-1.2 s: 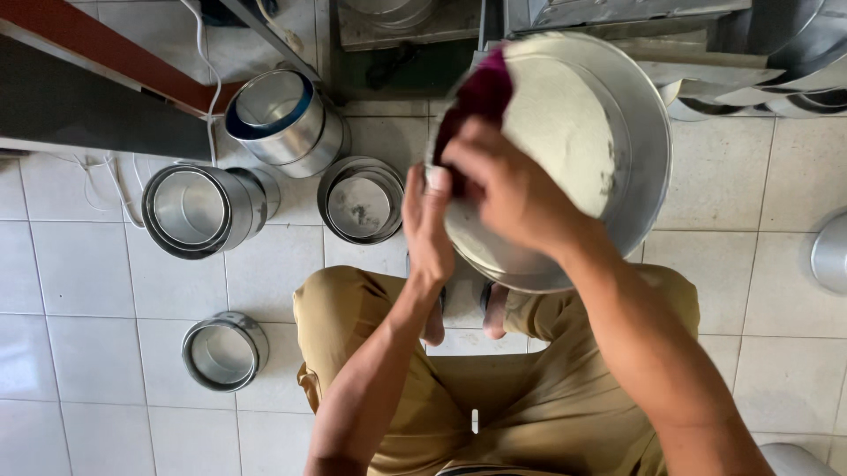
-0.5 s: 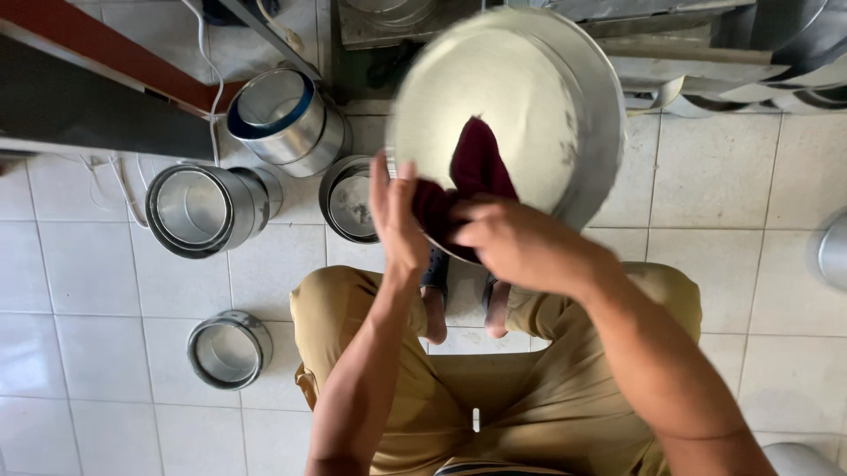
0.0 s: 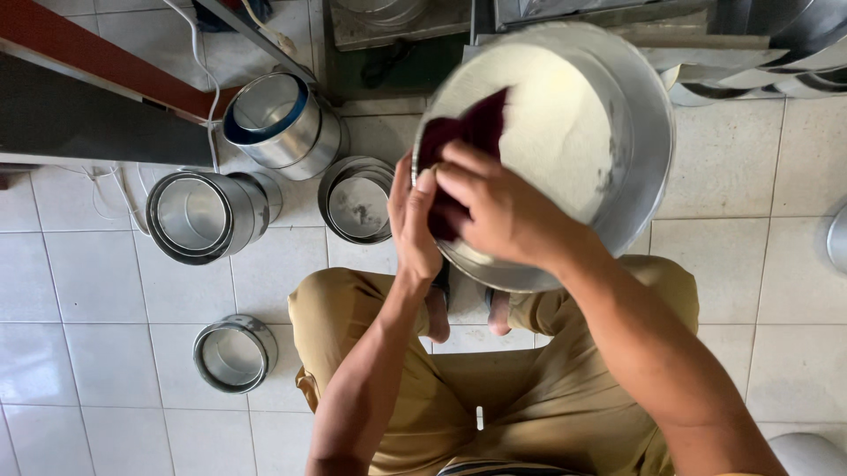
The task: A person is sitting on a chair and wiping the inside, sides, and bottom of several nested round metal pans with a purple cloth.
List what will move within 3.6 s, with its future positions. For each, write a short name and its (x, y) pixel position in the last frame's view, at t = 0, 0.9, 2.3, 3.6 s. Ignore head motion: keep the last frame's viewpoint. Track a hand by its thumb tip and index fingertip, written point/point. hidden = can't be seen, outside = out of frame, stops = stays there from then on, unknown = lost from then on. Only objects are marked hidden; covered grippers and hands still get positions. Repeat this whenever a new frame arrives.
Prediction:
large round metal pan: (544, 156) (487, 124) (456, 126) (492, 133)
purple cloth: (461, 148) (554, 85) (485, 187) (516, 103)
left hand: (427, 181)/(441, 164) (381, 159)/(373, 128) (336, 127)/(354, 123) (410, 170)/(404, 199)
right hand: (455, 212)/(422, 187) (565, 141)/(548, 119) (491, 250)/(497, 240) (503, 124)/(533, 52)

